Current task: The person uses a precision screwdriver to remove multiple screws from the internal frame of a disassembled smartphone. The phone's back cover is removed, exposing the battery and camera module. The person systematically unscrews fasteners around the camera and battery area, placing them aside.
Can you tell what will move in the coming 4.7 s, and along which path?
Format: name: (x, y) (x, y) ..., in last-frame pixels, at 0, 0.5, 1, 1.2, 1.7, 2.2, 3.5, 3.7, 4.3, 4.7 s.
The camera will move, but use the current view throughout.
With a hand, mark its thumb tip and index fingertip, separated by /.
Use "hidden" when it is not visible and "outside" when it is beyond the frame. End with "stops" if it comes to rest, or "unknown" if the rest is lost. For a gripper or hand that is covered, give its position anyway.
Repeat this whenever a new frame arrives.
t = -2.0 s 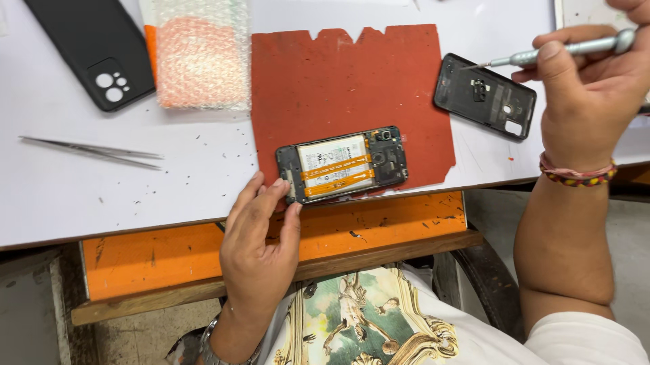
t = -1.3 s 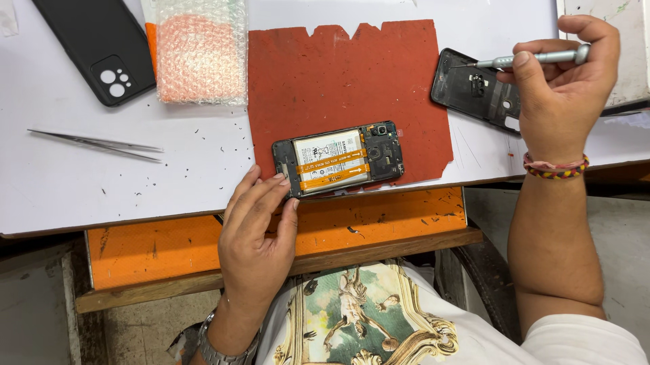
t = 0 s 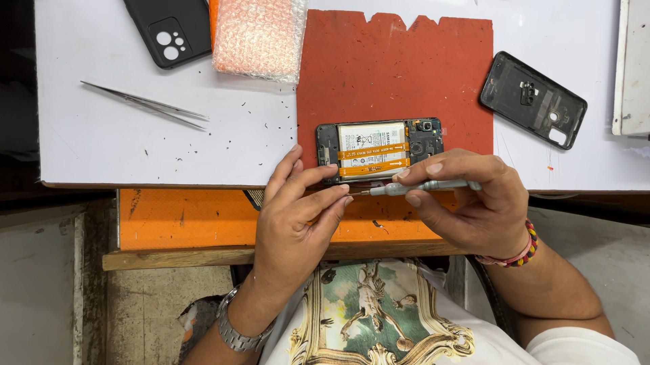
silver precision screwdriver: (421, 187) (418, 188) (410, 152) (392, 137) (386, 139) (394, 152) (372, 147) (367, 142) (353, 145) (359, 137)
left hand: (345, 203)/(348, 191) (346, 204)/(348, 192) (344, 198)/(311, 148) (341, 196)/(311, 149) (341, 194)/(316, 151) (334, 190)/(335, 176) (332, 187)/(304, 144) (330, 186)/(305, 146) stops
right hand: (416, 194)/(435, 168) (412, 197)/(429, 173) (399, 163)/(411, 134) (385, 147)/(392, 120) (375, 151)/(384, 123) (387, 163)/(399, 134) (376, 155)/(382, 136) (372, 150)/(380, 131) (361, 155)/(367, 136) (358, 152)/(348, 124)

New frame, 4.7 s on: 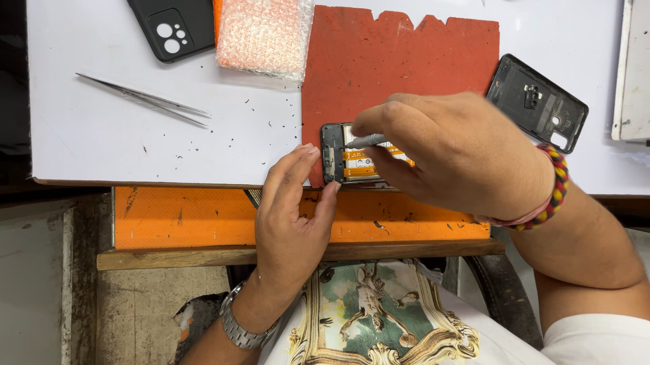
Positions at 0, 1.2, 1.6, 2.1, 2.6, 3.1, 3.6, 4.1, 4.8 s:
silver precision screwdriver: (370, 140) (358, 145) (370, 140) (384, 133) (582, 78) (586, 72) (596, 72) (572, 97) (432, 172)
left hand: (334, 186)/(317, 148) (337, 193)/(335, 176) (337, 194)/(335, 177) (336, 192)/(335, 177) (333, 193)/(333, 180) (334, 194)/(333, 181) (337, 192)/(334, 180) (338, 192)/(337, 178) (356, 207)/(361, 188)
right hand: (368, 155)/(360, 127) (351, 162)/(347, 131) (346, 164)/(355, 145) (371, 149)/(380, 117) (566, 71)/(616, 56) (566, 65)/(618, 51) (577, 74)/(626, 53) (553, 91)/(606, 80) (422, 162)/(449, 144)

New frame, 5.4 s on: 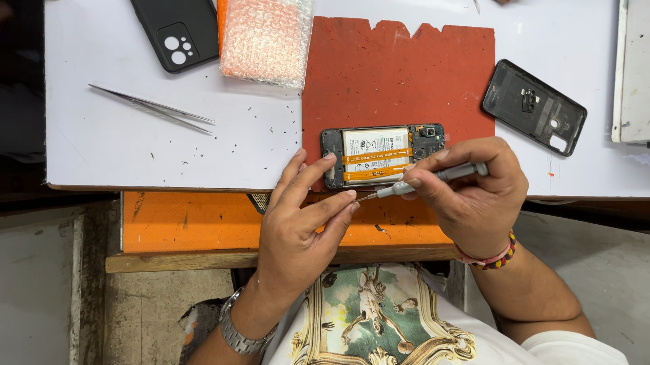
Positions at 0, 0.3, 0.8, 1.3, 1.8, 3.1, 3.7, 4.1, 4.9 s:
silver precision screwdriver: (429, 179) (419, 191) (423, 137) (381, 99) (370, 104) (354, 107) (350, 104) (348, 104) (339, 104)
left hand: (353, 212)/(353, 196) (352, 207)/(351, 191) (342, 189)/(326, 157) (341, 192)/(332, 161) (341, 193)/(333, 163) (341, 193)/(332, 162) stops
right hand: (417, 173)/(445, 159) (402, 190)/(434, 172) (402, 142)/(428, 123) (360, 107)/(377, 80) (345, 114)/(360, 86) (349, 136)/(349, 101) (334, 127)/(339, 96) (334, 125)/(340, 93) (329, 126)/(326, 92)

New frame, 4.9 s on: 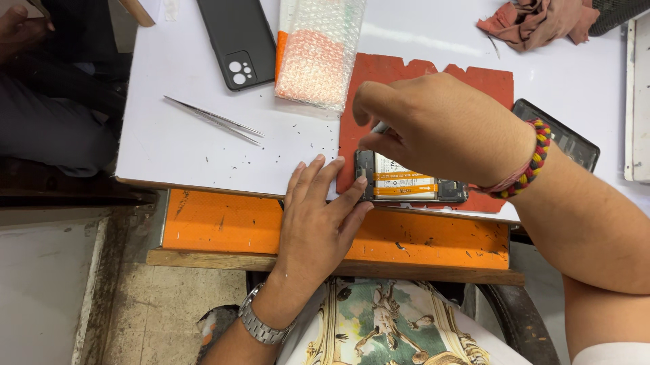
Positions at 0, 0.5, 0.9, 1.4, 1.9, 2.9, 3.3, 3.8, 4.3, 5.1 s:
silver precision screwdriver: (380, 129) (418, 136) (599, 137) (574, 145) (526, 209) (466, 273) (491, 200) (475, 176) (484, 169) (485, 175)
small black camera lens cover: (548, 138) (548, 138) (548, 138) (556, 138) (491, 206) (427, 251) (462, 175) (447, 159) (453, 158) (457, 163)
left hand: (368, 207)/(361, 181) (361, 211)/(356, 184) (359, 214)/(352, 189) (356, 215)/(349, 188) (403, 248)/(403, 226) (407, 263)/(411, 254) (407, 257)/(411, 244) (411, 257)/(412, 244) stops
right hand: (369, 147)/(370, 118) (411, 154)/(419, 113) (564, 138)/(577, 119) (551, 144)/(560, 136) (494, 214)/(490, 203) (432, 271)/(433, 253) (457, 194)/(462, 179) (448, 175)/(448, 161) (454, 174)/(458, 160) (458, 178)/(460, 163)

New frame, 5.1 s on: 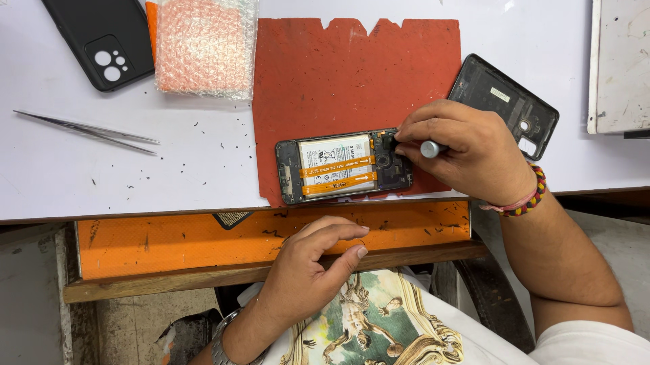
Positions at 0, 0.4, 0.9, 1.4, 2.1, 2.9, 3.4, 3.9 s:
silver precision screwdriver: (431, 149) (477, 126) (468, 122) (421, 133) (420, 151) (425, 150) (444, 150) (556, 141)
small black camera lens cover: (396, 141) (430, 138) (427, 128) (392, 135) stops
right hand: (403, 154)/(403, 138) (442, 133)/(427, 124) (433, 125)/(425, 118) (398, 139)/(386, 128) (400, 150)/(390, 130) (396, 150)/(398, 127) (425, 149)/(417, 130) (514, 158)/(527, 130)

